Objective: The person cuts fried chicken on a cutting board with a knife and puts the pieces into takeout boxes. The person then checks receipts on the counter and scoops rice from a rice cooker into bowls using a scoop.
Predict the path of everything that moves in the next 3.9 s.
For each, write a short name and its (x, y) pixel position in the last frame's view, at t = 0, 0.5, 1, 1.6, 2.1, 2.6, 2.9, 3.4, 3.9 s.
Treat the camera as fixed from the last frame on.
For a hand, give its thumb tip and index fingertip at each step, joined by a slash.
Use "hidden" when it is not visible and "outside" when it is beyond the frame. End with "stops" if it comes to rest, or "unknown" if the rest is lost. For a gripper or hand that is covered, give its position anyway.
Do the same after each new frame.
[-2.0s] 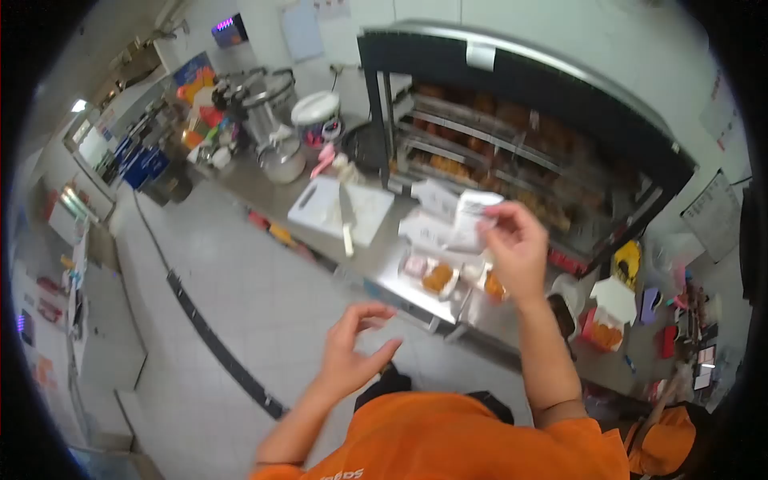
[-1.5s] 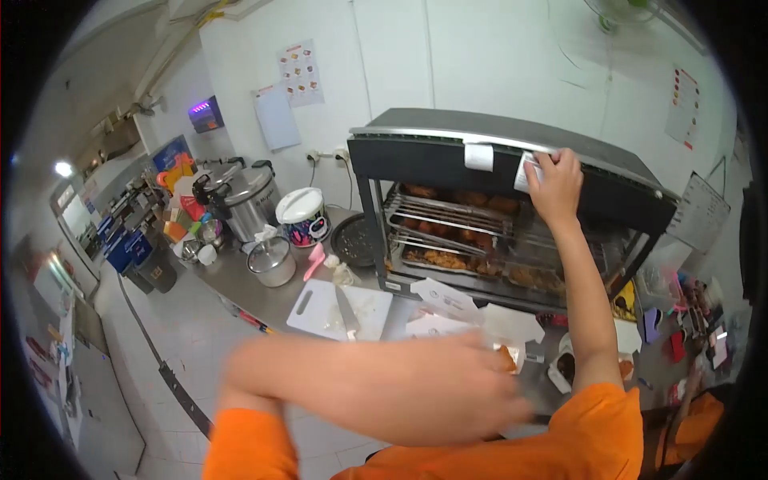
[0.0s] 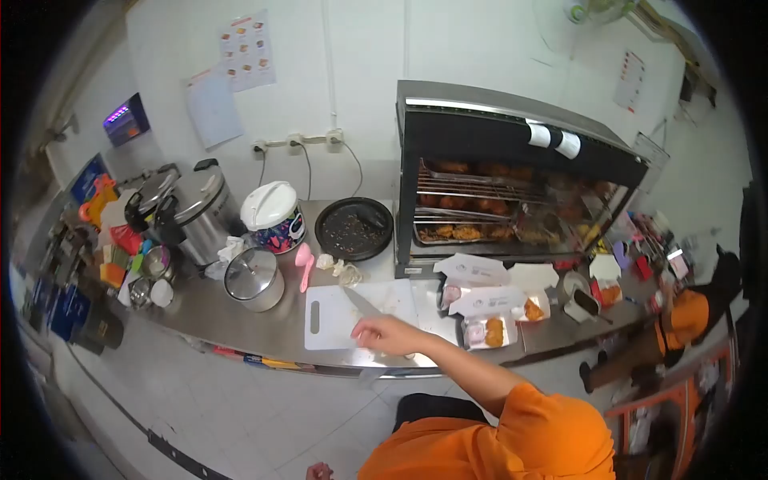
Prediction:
red and white takeout box: hidden hidden hidden (118, 231) (111, 228) (115, 216) (105, 245) (135, 313) (207, 316)
red and white takeout box: hidden hidden hidden hidden hidden (141, 233) (131, 230) (155, 318) (183, 303)
left hand: (327, 468)/(325, 465) (241, 423)/(243, 421) (170, 382)/(174, 385) (119, 353)/(122, 355) (95, 272)/(95, 270) (112, 235)/(109, 227) (101, 236)/(101, 234) (103, 299)/(101, 295) (139, 238)/(136, 222)
right hand: (362, 346)/(357, 338) (277, 355)/(281, 344) (176, 348)/(182, 341) (162, 349)/(166, 349) (102, 234)/(102, 220) (104, 225)/(107, 215) (89, 257)/(92, 246) (119, 303)/(124, 308) (187, 312)/(191, 314)

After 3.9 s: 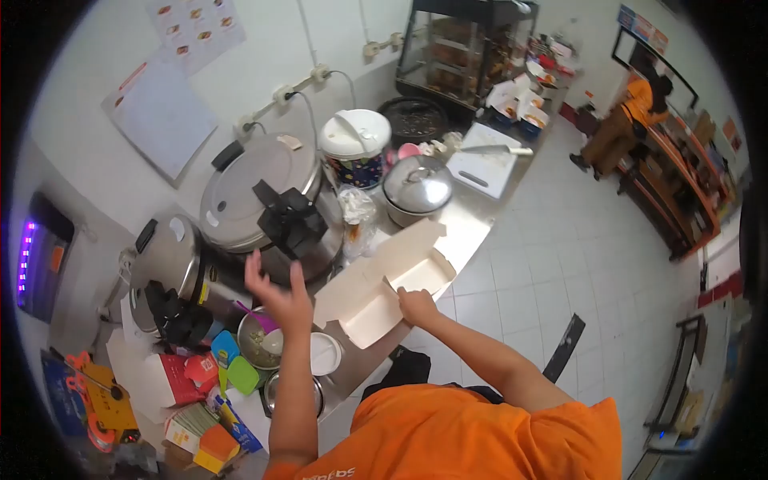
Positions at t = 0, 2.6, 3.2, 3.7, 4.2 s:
red and white takeout box: (420, 275) (361, 251) (405, 272) (481, 270) (554, 236)
red and white takeout box: (370, 314) (370, 314) (362, 314) (354, 317) (453, 282)
large steel rice cooker lid: (260, 188) (225, 149) (257, 187) stops
paper-wrapped rice ball: hidden (351, 259) (412, 301) (451, 297) (521, 248)
left hand: (298, 269)/(257, 259) (227, 105)/(167, 99) (336, 319)/(319, 328) (345, 331)/(336, 339) (443, 281)/(435, 282)
right hand: (399, 303)/(404, 298) (335, 253)/(300, 225) (427, 265)/(422, 247) (512, 250)/(508, 246) (585, 228)/(582, 225)

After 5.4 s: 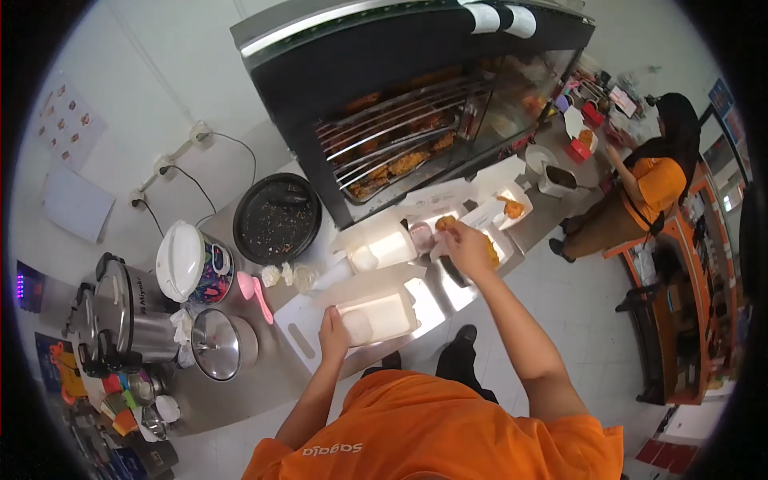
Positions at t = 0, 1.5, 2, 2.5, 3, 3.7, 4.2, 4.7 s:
red and white takeout box: (373, 319) (441, 272) stops
paper-wrapped rice ball: (356, 326) (426, 280) stops
left hand: (333, 311)/(336, 308) (414, 289)/(408, 288) (402, 293)/(399, 296) (448, 258)/(443, 258) (504, 198)/(498, 197) (473, 425)/(471, 432) (434, 437)/(431, 434) (403, 406)/(390, 391)
right hand: (448, 234)/(449, 231) (510, 232)/(511, 237) (517, 239)/(518, 242) (551, 305)/(551, 307) (566, 311)/(563, 310) (557, 269)/(556, 270) (482, 379)/(476, 378) unknown

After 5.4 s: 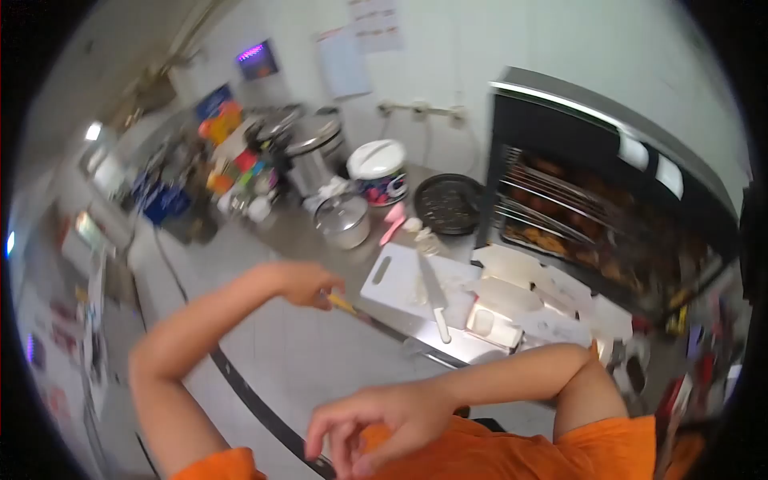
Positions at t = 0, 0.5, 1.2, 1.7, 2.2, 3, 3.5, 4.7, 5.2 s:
stack of blue paper bowls: hidden hidden hidden (239, 235) (258, 234) (248, 240) (164, 224) (206, 206) (213, 195)
left hand: (328, 311)/(341, 294) (378, 305)/(392, 293) (202, 330)/(203, 331) (227, 359)/(230, 364) (178, 318)/(181, 321) (190, 289)/(191, 290) (167, 235)/(181, 226) (214, 214)/(224, 218) (221, 203)/(231, 207)
right hand: (350, 479)/(317, 470) (297, 353)/(291, 343) (277, 270)/(278, 269) (245, 254)/(248, 255) (270, 236)/(274, 243) (259, 251)/(265, 254) (184, 244)/(191, 246) (303, 217)/(309, 218) (305, 225)/(310, 230)

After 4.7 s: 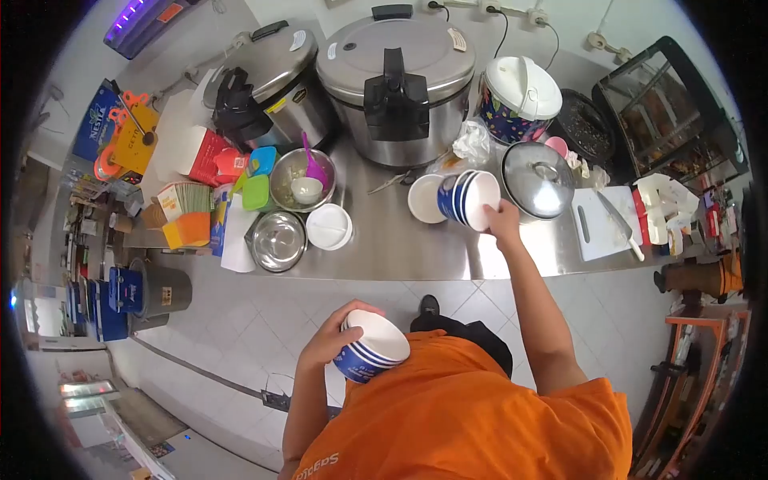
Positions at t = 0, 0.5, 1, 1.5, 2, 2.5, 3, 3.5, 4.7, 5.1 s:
stack of blue paper bowls: (370, 346) (372, 308) (322, 302) (296, 313) (279, 283) hidden hidden hidden hidden hidden
blue paper bowl with white inside: (451, 197) (470, 194) stops
blue paper bowl with white inside: (464, 199) (480, 205) (442, 243) stops
blue paper bowl with white inside: (480, 200) (494, 209) (471, 232) (490, 240) stops
stack of white plastic divided inserts: (329, 227) (329, 227) (329, 227) (329, 227) (329, 227) (329, 227) (286, 267) (288, 258) (277, 283) (262, 293)
left hand: (367, 332)/(377, 313) (368, 298)/(379, 283) (324, 312)/(330, 284) (315, 322)/(308, 315) (322, 279)/(318, 276) (309, 262)/(303, 256) (294, 285)/(277, 255) (319, 283)/(305, 235) (305, 304)/(283, 253) (293, 316)/(271, 273)
right hand: (486, 208)/(489, 205) (499, 219)/(504, 222) (480, 241)/(479, 252) (456, 257)/(469, 247) (378, 264)/(384, 258) (336, 262)/(332, 250) (315, 273)/(316, 274) (316, 272)/(314, 277) (305, 290)/(310, 300) (288, 306)/(289, 311)

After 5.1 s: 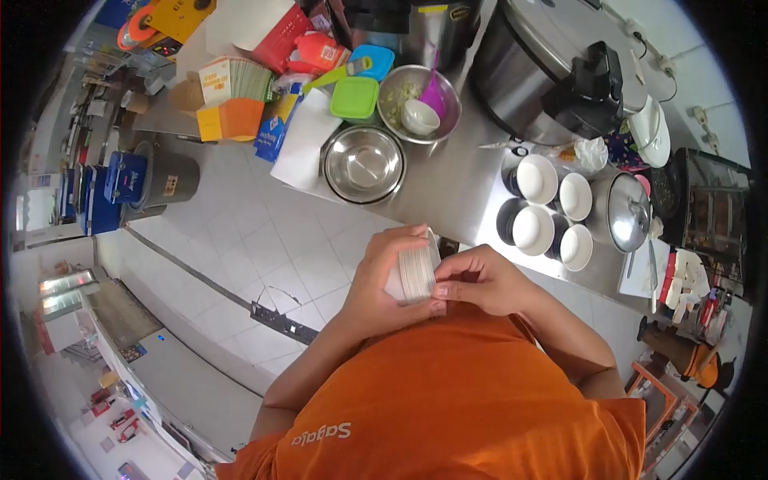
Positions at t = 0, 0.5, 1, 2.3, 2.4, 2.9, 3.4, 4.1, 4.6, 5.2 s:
stack of white plastic divided inserts: (414, 269) (432, 262) (428, 269) (429, 269) (428, 270) (431, 273) (427, 280) (409, 288) (417, 256) (355, 231)
translucent plastic divided insert: hidden hidden hidden hidden hidden hidden (522, 149) (505, 165) stops
translucent plastic divided insert: hidden hidden hidden hidden hidden hidden hidden hidden (399, 255) (434, 206)
left hand: (440, 303)/(427, 240) (447, 289)/(436, 237) (427, 267)/(404, 227) (444, 286)/(421, 237) (445, 287)/(422, 239) (448, 291)/(427, 245) (435, 287)/(407, 243) (419, 298)/(390, 246) (401, 303)/(376, 252) (358, 252)/(349, 243)
right hand: (440, 289)/(434, 293) (446, 273)/(445, 281) (492, 205)/(493, 201) (443, 268)/(439, 274) (440, 272)/(436, 283) (447, 272)/(443, 283) (494, 193)/(499, 186) (475, 248)/(470, 258) (423, 265)/(422, 272) (436, 235)/(437, 214)

